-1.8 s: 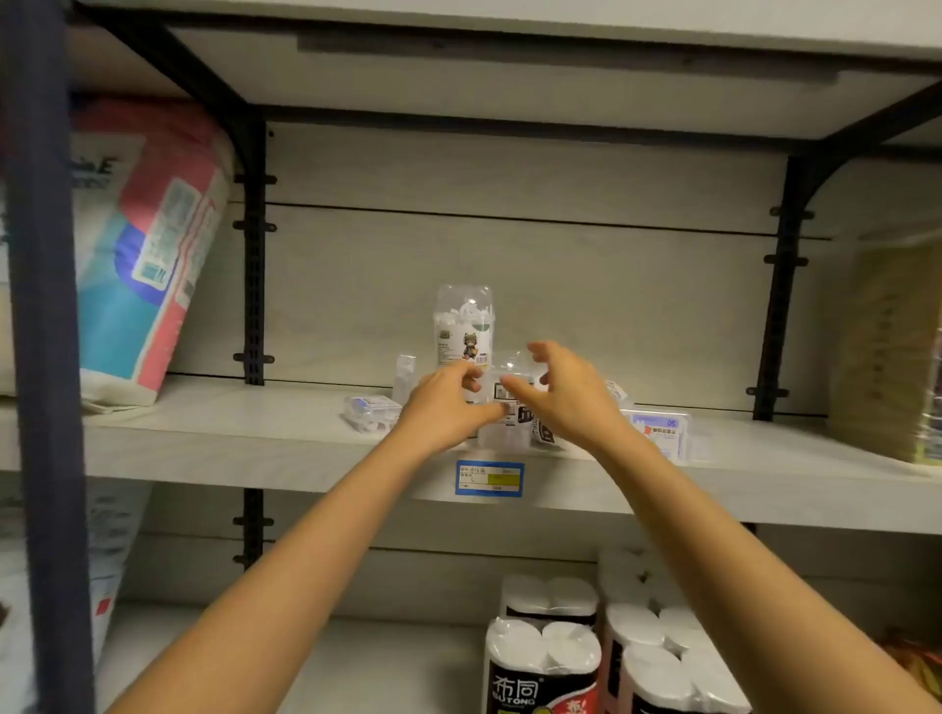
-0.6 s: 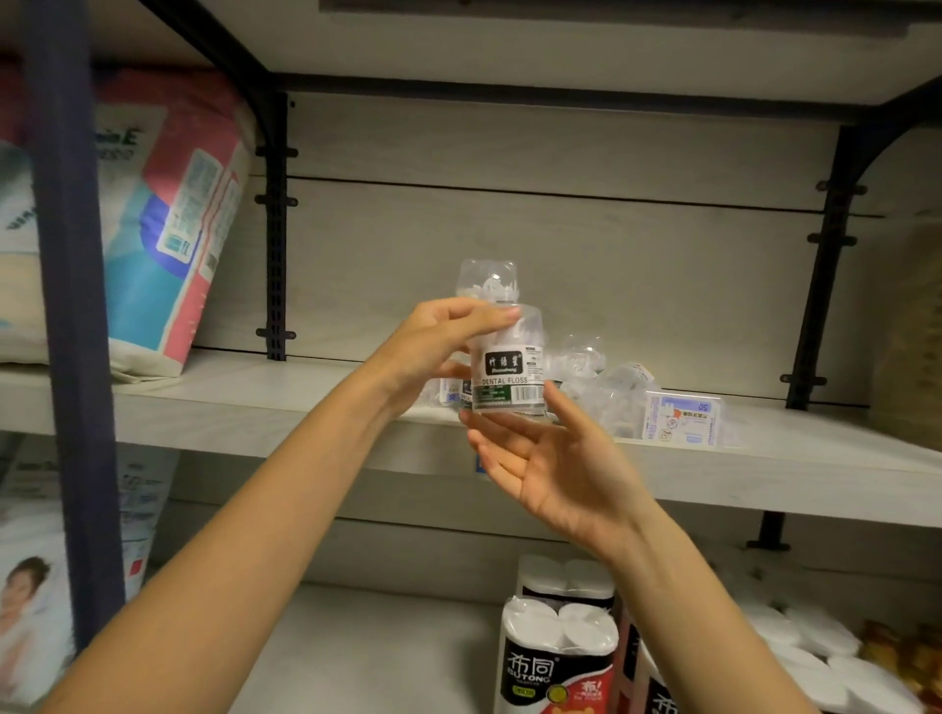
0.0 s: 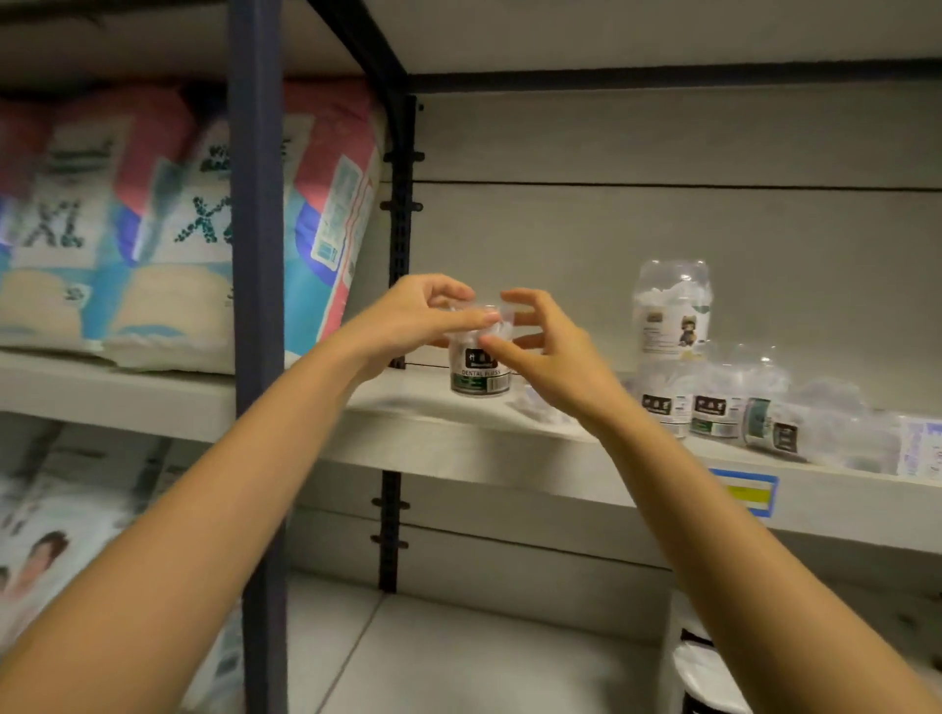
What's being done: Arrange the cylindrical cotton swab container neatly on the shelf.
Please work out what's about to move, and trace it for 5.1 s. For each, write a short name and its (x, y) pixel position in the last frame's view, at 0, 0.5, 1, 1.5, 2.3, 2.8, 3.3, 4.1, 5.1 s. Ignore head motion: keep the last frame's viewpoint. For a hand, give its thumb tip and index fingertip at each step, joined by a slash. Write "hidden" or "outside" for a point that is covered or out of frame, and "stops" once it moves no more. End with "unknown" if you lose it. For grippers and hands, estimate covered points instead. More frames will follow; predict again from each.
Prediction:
black-label round floss jar: (480, 353) (392, 374) (405, 366) stops
domed container with dark cartoon label: (673, 309) (673, 309) (673, 309) (673, 309) (692, 277) (865, 332) outside outside outside
left hand: (500, 313)/(481, 295) (406, 344)/(404, 314) (404, 338)/(408, 328) (498, 325)/(500, 318) (683, 248)/(671, 282) (872, 296)/(838, 307) outside outside (820, 410)/(820, 427)
right hand: (480, 330)/(499, 287) (392, 358)/(412, 328) (410, 350)/(416, 329) (524, 366)/(517, 368) (721, 264)/(695, 268) (910, 290)/(861, 302) outside outside outside

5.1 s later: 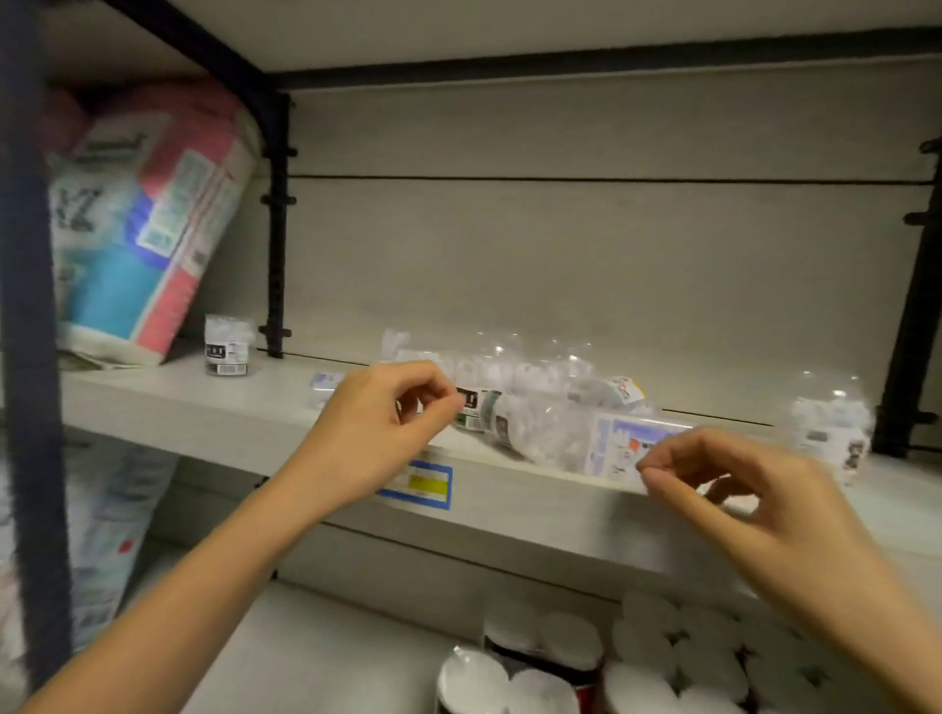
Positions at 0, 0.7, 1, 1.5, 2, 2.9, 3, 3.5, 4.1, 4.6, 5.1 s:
black-label round floss jar: hidden (414, 390) (411, 387) (332, 353) (146, 314) (164, 348) (168, 349) (175, 348) (183, 347) stops
black-label round floss jar: (527, 423) (521, 422) (522, 409) (420, 370) (225, 325) (263, 353) stops
black-label round floss jar: (474, 395) (474, 395) (474, 395) (474, 395) (474, 395) (474, 395) (474, 395) (474, 395) (474, 395) (476, 394) (418, 364)
black-label round floss jar: hidden hidden hidden hidden hidden (526, 396) (526, 396) (526, 396) (526, 396) (532, 398) (509, 378)
left hand: (465, 398)/(465, 416) (430, 368)/(436, 342) (429, 362)/(434, 340) (339, 325)/(375, 328) (156, 292)/(203, 279) (184, 326)/(194, 309) (188, 328)/(199, 309) (187, 307)/(203, 310) (459, 352)/(472, 333) (503, 373)/(492, 356) (439, 326)/(458, 318)
right hand: (630, 486)/(643, 497) (490, 416)/(525, 381) (496, 430)/(526, 376) (377, 351)/(428, 339) (173, 299)/(259, 282) (260, 340)/(278, 318) (262, 340)/(280, 319) (224, 337)/(228, 340) (549, 344)/(543, 334) (512, 376)/(537, 353) (541, 361)/(508, 325)

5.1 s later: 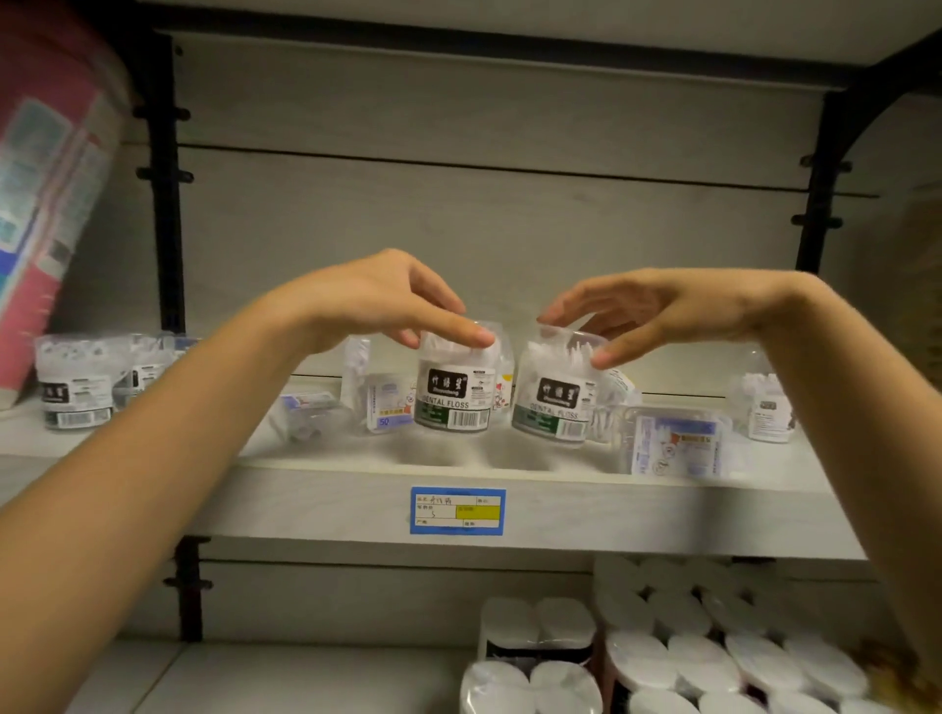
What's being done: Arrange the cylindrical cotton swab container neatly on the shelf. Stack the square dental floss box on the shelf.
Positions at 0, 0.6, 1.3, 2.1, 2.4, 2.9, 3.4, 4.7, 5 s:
black-label round floss jar: (455, 380) (302, 395) (14, 374) (43, 394) stops
black-label round floss jar: (558, 386) (423, 404) (141, 390) (146, 387) stops
domed container with dark cartoon label: hidden (545, 379) (545, 379) (545, 379) (545, 379) (545, 379) (545, 379) (606, 338) (602, 315)
domed container with white cat label: hidden hidden hidden (481, 375) (481, 375) (481, 375) (481, 375) (491, 358) (494, 307)
left hand: (495, 337)/(482, 323) (332, 348)/(332, 319) (23, 326)/(59, 288) (55, 354)/(74, 329) (41, 316)/(54, 280) (303, 390)/(309, 400) (366, 385)/(370, 393) (530, 338)/(491, 325) (547, 267)/(498, 275)
right hand: (591, 366)/(540, 328) (470, 385)/(419, 335) (142, 374)/(122, 342) (121, 360)/(130, 334) (142, 356)/(143, 341) (390, 446)/(377, 448) (550, 326)/(543, 303) (603, 319)/(602, 279) (613, 284)/(599, 246)

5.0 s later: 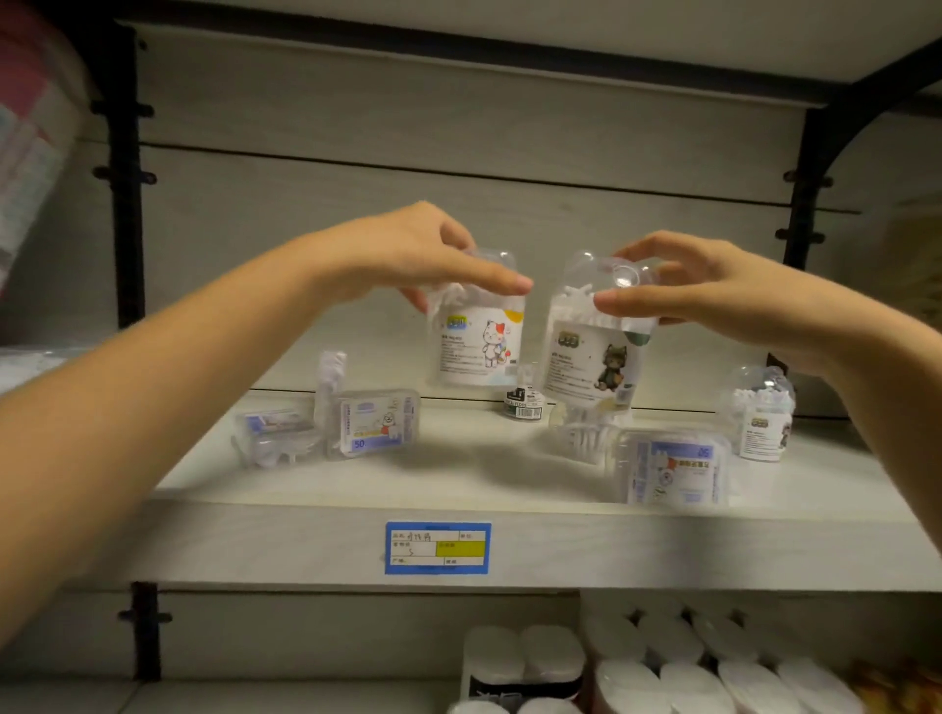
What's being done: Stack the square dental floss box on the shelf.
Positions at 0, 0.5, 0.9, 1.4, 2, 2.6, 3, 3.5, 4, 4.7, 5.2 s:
domed container with dark cartoon label: (596, 334) (766, 299) outside (836, 435) (818, 442) stops
domed container with white cat label: (478, 322) (520, 323) (811, 360) outside outside (885, 413) (873, 423) (870, 406) stops
square floss box with purple label: (671, 468) (671, 468) (671, 468) (671, 468) (671, 468) (671, 468) (671, 468) (671, 468) (667, 434) (592, 424) (591, 432)
square floss box with purple label: hidden hidden (735, 470) (735, 470) (735, 470) (735, 470) (735, 470) (735, 470) (735, 470) (698, 462) (724, 455)
left hand: (536, 280)/(483, 288) (586, 274)/(532, 284) (860, 297)/(735, 295) outside/(860, 317) outside (786, 333)/(764, 342) (735, 349)/(734, 357) (648, 412)/(629, 401) (641, 409)/(625, 407) (554, 385)/(543, 400) (547, 393)/(539, 408)
right hand: (609, 300)/(591, 259) (799, 252)/(750, 200) outside (835, 413)/(798, 366) outside/(932, 283) (837, 406)/(828, 353) (836, 406)/(829, 344) (731, 429)/(693, 396) (729, 403)/(694, 384) (668, 474)/(682, 428) (726, 421)/(709, 436)

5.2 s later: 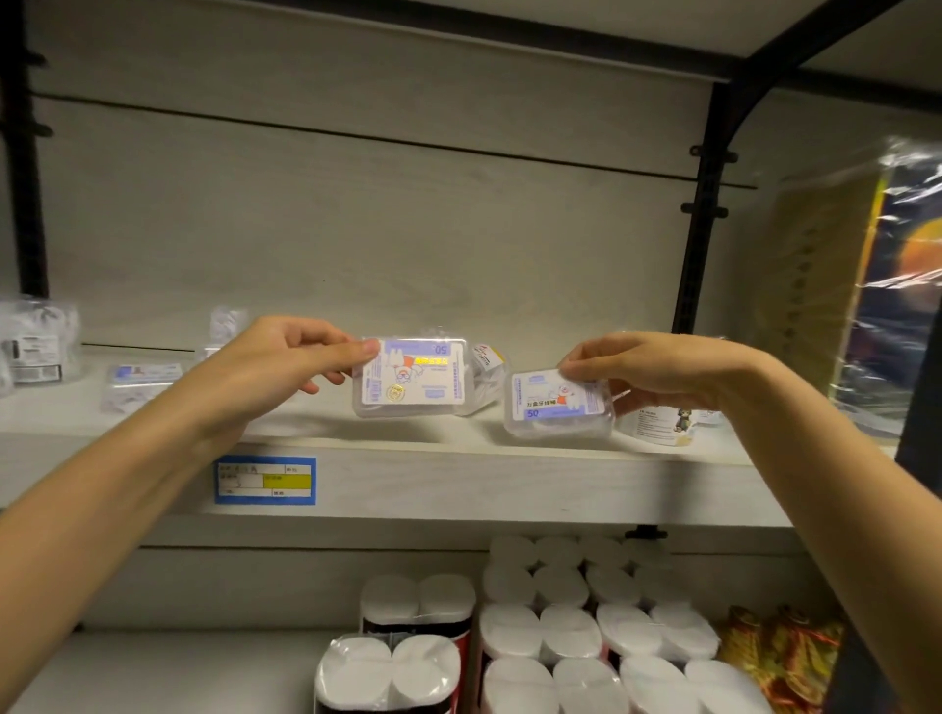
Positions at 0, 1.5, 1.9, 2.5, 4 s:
domed container with white cat label: (483, 377) (483, 377) (470, 380) (465, 273) (832, 354)
square floss box with purple label: (412, 375) (556, 395) stops
square floss box with purple label: (558, 403) (560, 427) stops
left hand: (376, 339)/(379, 356) (462, 329)/(451, 340) (506, 387)/(460, 353) (487, 342)/(424, 242) (862, 342)/(800, 288)
right hand: (565, 373)/(553, 388) (585, 368)/(555, 330) (589, 332)/(559, 325) (522, 268)/(488, 270) (862, 333)/(814, 273)

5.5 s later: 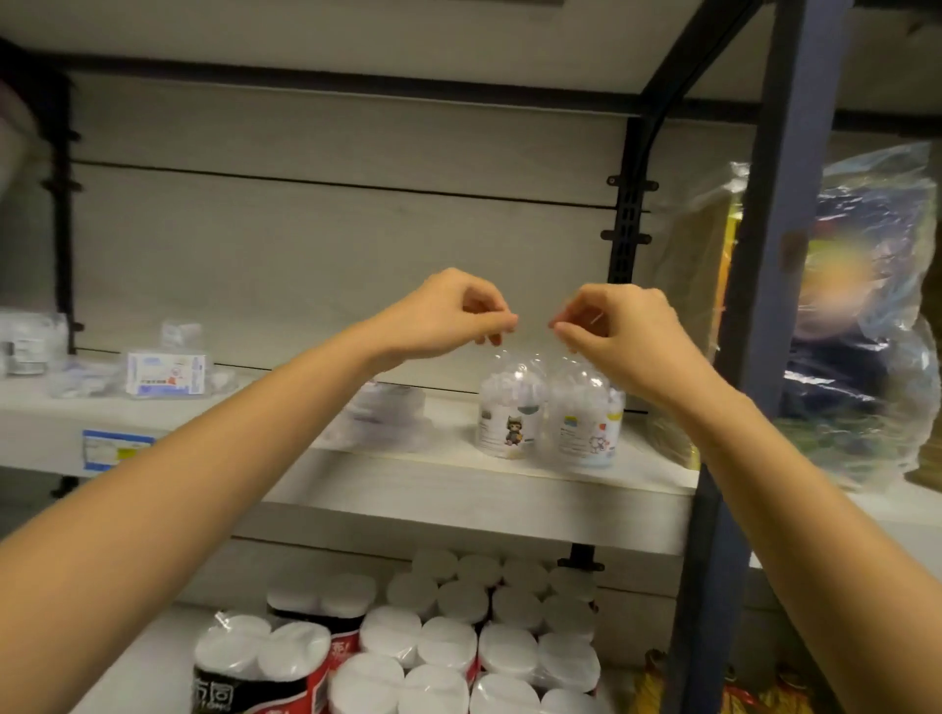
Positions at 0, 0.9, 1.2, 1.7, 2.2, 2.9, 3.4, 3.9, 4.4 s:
black-label round floss jar: (338, 370) (338, 370) (344, 364) (324, 353) (118, 347) outside outside outside outside
left hand: (516, 316)/(514, 330) (185, 329)/(178, 337) (198, 315)/(193, 324) (164, 316)/(169, 316) (107, 406)/(143, 295) outside outside outside outside
right hand: (554, 322)/(550, 315) (319, 306)/(336, 317) (328, 324)/(363, 314) (306, 330)/(339, 330) (111, 312)/(152, 312) outside outside outside (3, 299)/outside

